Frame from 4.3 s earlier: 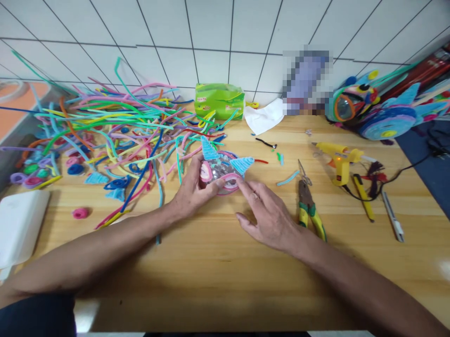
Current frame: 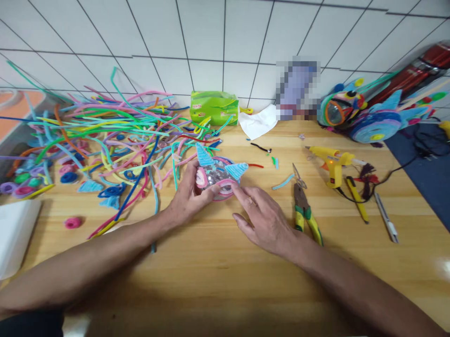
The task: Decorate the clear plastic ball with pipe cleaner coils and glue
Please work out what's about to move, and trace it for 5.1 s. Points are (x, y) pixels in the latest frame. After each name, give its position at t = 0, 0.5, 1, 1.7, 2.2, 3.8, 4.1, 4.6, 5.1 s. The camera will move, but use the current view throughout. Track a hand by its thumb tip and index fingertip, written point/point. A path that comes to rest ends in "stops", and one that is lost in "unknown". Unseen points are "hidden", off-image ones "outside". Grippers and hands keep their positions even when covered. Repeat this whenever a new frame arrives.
clear plastic ball decorated with pink and blue pipe cleaners: (217, 178) (217, 178) (217, 178) (217, 177) (217, 177) (214, 184) (209, 190) (211, 189) (222, 194)
right hand: (237, 210)/(231, 180) (237, 209)/(231, 181) (238, 208)/(231, 181) (237, 209)/(230, 181) (237, 209)/(231, 182) (240, 205)/(226, 186) (239, 208)/(221, 192) (241, 207)/(220, 194) (253, 202)/(233, 196)

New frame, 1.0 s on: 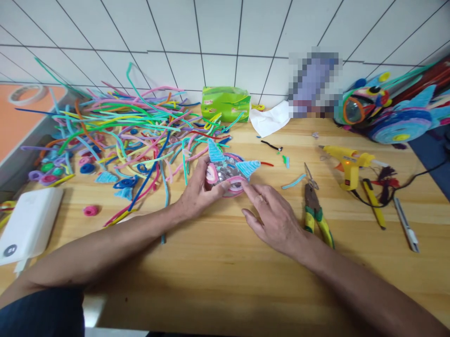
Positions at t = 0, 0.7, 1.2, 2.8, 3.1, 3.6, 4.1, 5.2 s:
clear plastic ball decorated with pink and blue pipe cleaners: (228, 174) (228, 173) (228, 173) (224, 180) (220, 186) (222, 185) (232, 191) (235, 192)
pale pink pipe cleaner: hidden hidden hidden hidden hidden hidden (251, 192) (259, 196)
right hand: (247, 206)/(242, 178) (246, 206)/(241, 177) (246, 207)/(242, 179) (249, 203)/(237, 183) (248, 205)/(232, 189) (250, 205)/(230, 190) (263, 200)/(244, 193) (262, 199)/(263, 196)

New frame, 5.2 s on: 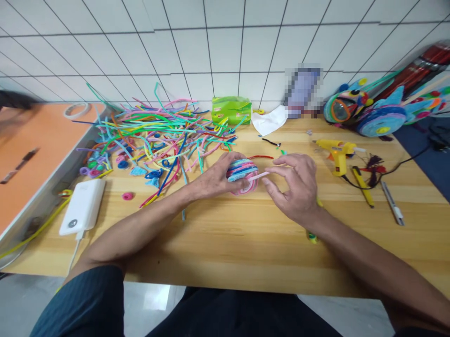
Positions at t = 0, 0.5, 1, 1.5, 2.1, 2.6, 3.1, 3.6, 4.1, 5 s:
clear plastic ball decorated with pink and blue pipe cleaners: (243, 175) (242, 177) (242, 174) (243, 174) (244, 176) (245, 176) (244, 176) (243, 175) (243, 169) (237, 164)
pliers with yellow-green handles: (314, 213) (314, 213) (314, 213) (314, 213) (314, 213) (314, 213) (314, 213) (309, 204) (309, 201) (287, 210)
pale pink pipe cleaner: (261, 175) (274, 165) (280, 165) (283, 170) (283, 171) (281, 186) (267, 194) (270, 172) (261, 156) (261, 161)
left hand: (249, 183)/(247, 163) (250, 182)/(246, 163) (249, 186)/(247, 162) (249, 188)/(248, 161) (253, 185)/(249, 162) (252, 185)/(249, 163) (253, 186)/(249, 165) (248, 182)/(244, 158) (250, 172)/(239, 152) (244, 169)/(233, 147)
right hand: (264, 178)/(264, 174) (255, 177)/(258, 175) (252, 176)/(254, 176) (255, 179)/(256, 180) (256, 181)/(255, 182) (258, 181)/(255, 184) (255, 182)/(251, 185) (299, 193)/(311, 183) (305, 209)/(308, 197) (289, 215)/(294, 221)

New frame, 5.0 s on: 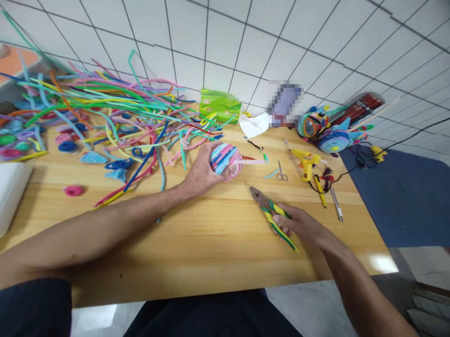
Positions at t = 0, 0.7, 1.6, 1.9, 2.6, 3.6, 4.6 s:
pliers with yellow-green handles: (270, 210) (278, 204) (294, 206) (285, 193) (256, 170) (254, 173) (251, 176)
pale pink pipe cleaner: (250, 162) (256, 166) (243, 167) (257, 175) (261, 174) (263, 174) (263, 150)
left hand: (233, 167)/(223, 144) (236, 169)/(224, 146) (236, 170)/(223, 142) (237, 171)/(223, 141) (235, 170)/(221, 140) (239, 175)/(225, 146) (238, 174)/(224, 148)
right hand: (270, 214)/(272, 219) (284, 219)/(282, 205) (274, 221)/(271, 212) (280, 199)/(280, 182) (266, 179)/(272, 156) (263, 180)/(268, 159) (258, 181)/(257, 177)

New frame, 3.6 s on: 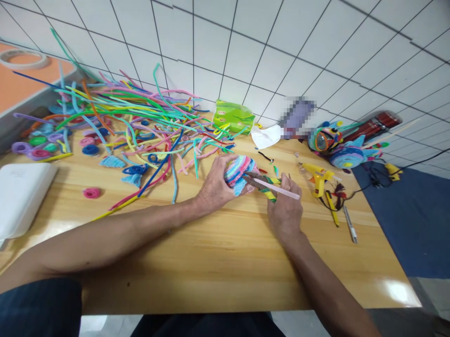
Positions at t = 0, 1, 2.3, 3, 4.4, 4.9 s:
pliers with yellow-green handles: (266, 186) (262, 189) (263, 187) (298, 227) (304, 227) (304, 227)
pale pink pipe cleaner: (276, 189) (275, 163) (268, 165) (271, 157) (268, 204) (274, 195)
right hand: (274, 194)/(280, 172) (267, 194)/(267, 190) (276, 193)/(272, 172) (304, 233)/(307, 219) (252, 187)/(249, 189) (252, 184)/(253, 187)

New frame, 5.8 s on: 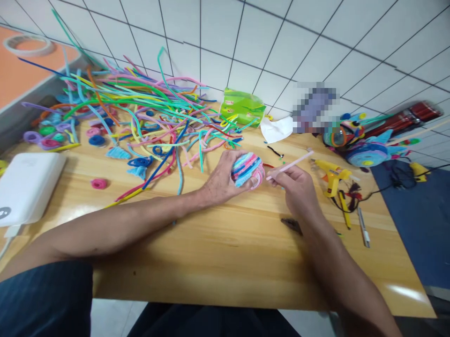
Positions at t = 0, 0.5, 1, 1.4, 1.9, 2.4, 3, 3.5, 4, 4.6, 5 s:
pale pink pipe cleaner: (290, 166) (301, 149) stops
small metal scissors: (302, 183) (302, 183) (302, 183) (302, 183) (302, 179) (302, 175) (269, 184) stops
short light blue pipe cleaner scrap: (292, 186) (292, 186) (292, 186) (292, 186) (292, 186) (291, 185) (298, 177) stops
right hand: (272, 170)/(271, 172) (278, 169)/(281, 163) (255, 181)/(262, 170) (254, 182)/(261, 173) (293, 177)/(293, 177) (305, 176)/(305, 178) (271, 186)/(266, 185) (264, 185)/(258, 183) stops

